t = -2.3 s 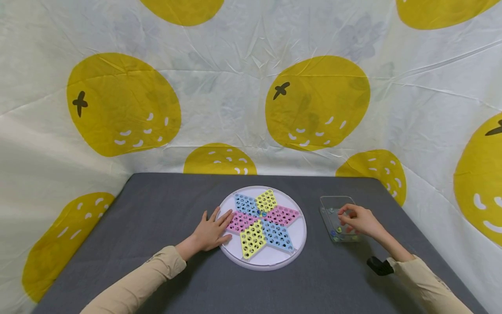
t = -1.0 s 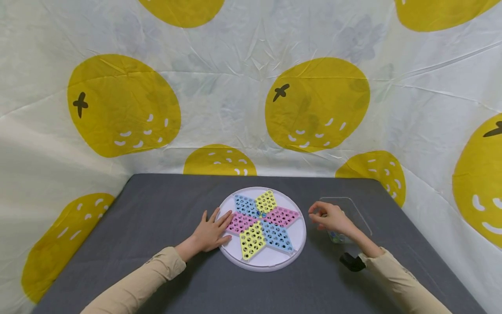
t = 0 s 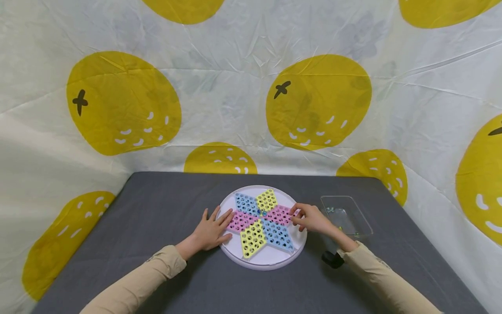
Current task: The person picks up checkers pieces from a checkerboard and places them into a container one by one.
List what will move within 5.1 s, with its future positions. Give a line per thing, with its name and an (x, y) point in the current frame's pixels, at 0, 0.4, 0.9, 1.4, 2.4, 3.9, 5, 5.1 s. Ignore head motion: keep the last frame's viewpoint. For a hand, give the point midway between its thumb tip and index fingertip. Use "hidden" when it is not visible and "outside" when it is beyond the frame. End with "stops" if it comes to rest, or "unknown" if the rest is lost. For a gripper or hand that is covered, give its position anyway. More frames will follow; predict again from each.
light blue glass marble: (264, 213) (264, 213) (264, 213) (264, 213) (264, 213) (266, 213) (274, 215) (276, 215)
right hand: (296, 219) (287, 220) (280, 220) (273, 221) (271, 216) (271, 217) (279, 220) (281, 220)

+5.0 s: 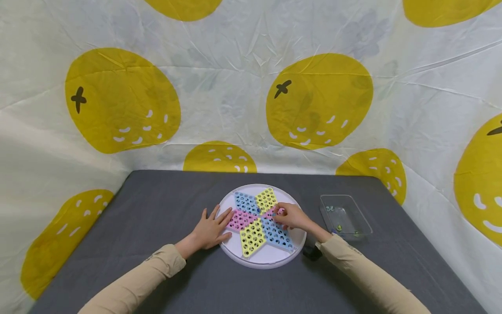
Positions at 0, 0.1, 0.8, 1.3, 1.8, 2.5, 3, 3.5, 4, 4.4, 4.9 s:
light blue glass marble: (274, 215) (276, 215) (293, 216) (303, 215) (309, 214) (330, 214) (342, 214) (353, 215) hidden hidden hidden
right hand: (279, 219) (281, 219) (298, 219) (308, 219) (315, 216) (335, 215) (346, 216) (357, 217) (358, 218) (356, 217) (348, 215)

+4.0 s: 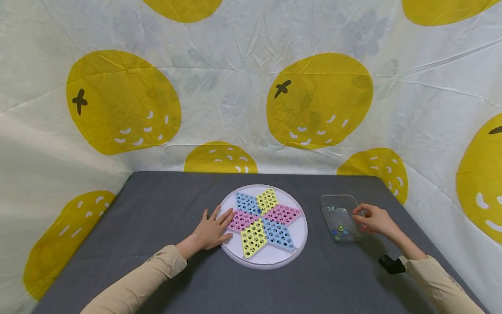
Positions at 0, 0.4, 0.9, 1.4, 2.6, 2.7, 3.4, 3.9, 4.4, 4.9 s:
right hand: (359, 218) (357, 217) (349, 215) (340, 212) (315, 211) (314, 211) (297, 214) (288, 217) (279, 219) (272, 220)

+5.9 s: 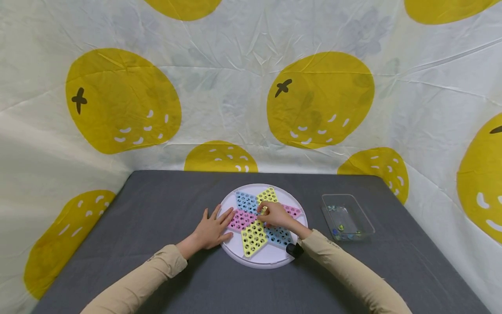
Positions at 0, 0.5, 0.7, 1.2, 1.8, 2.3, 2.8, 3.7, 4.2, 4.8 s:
dark blue glass marble: (260, 211) (260, 211) (260, 211) (260, 210) (260, 210) (261, 211) (265, 213) (287, 210) (304, 209) (325, 207)
right hand: (263, 217) (262, 214) (262, 213) (263, 213) (264, 213) (265, 213) (270, 216) (292, 211) (311, 209) (331, 209)

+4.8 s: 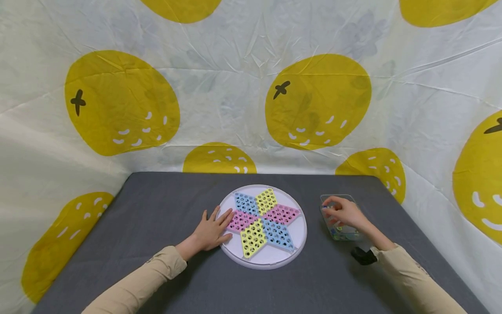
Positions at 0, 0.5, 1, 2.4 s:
dark blue glass marble: (323, 208) (339, 205) (348, 206) hidden
right hand: (329, 209) (344, 206) (353, 206) (343, 209)

